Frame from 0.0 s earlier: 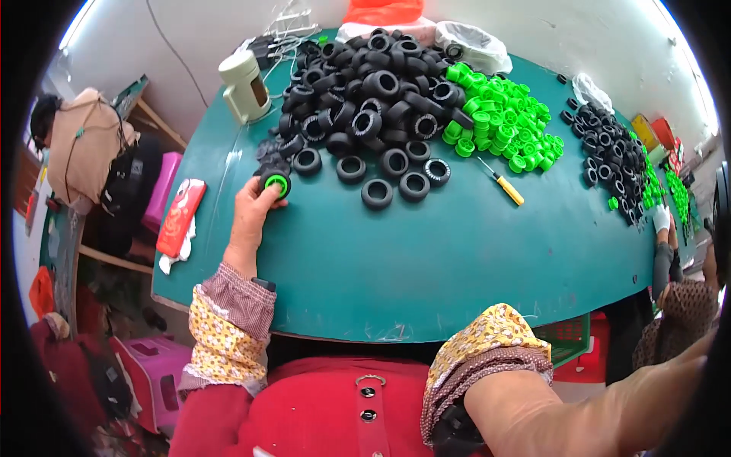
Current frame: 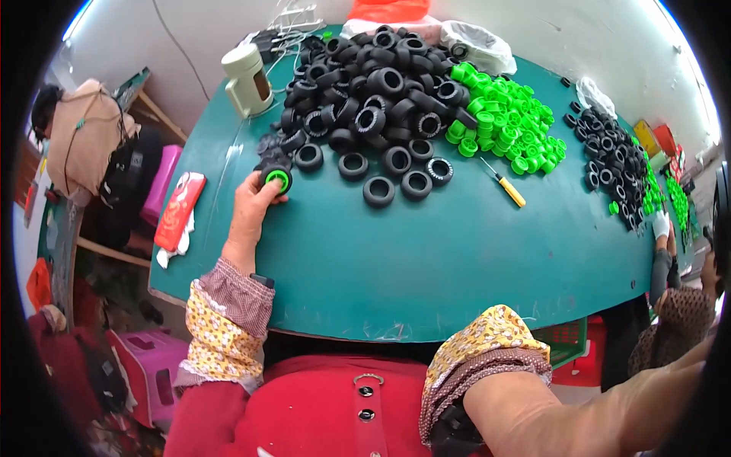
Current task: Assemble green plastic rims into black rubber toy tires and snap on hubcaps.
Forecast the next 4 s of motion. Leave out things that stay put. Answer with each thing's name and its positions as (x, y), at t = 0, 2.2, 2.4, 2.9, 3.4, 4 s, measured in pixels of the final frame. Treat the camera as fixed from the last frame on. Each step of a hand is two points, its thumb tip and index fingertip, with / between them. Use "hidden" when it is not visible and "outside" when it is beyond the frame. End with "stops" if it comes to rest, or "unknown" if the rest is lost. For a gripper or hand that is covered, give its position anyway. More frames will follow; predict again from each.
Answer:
black toy tire with green rim: (276, 178) (296, 173) (278, 188) (296, 180) (315, 182) (340, 184)
white paper tissue: hidden (364, 445) (259, 443) (327, 235) (232, 244) (197, 226)
left hand: (277, 181)/(279, 177) (301, 175)/(301, 171) (282, 191)/(282, 188) (303, 186)/(296, 182) (322, 190)/(315, 185) (341, 197)/(332, 188)

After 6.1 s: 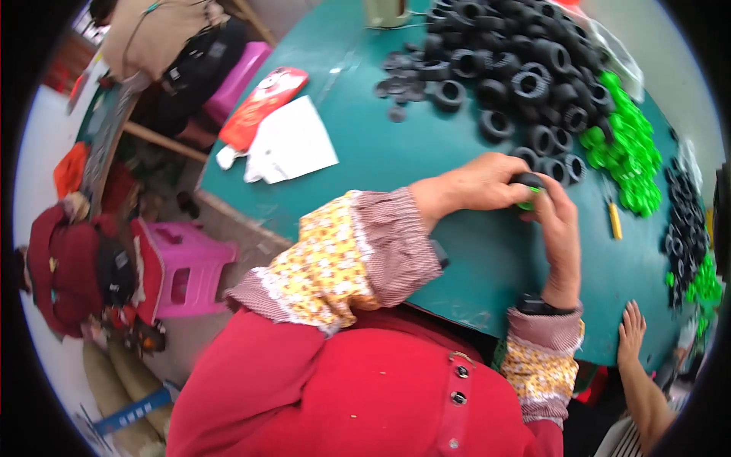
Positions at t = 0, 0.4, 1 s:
left hand: (527, 195)/(524, 186) (532, 187)/(529, 180) (528, 177)/(529, 165)

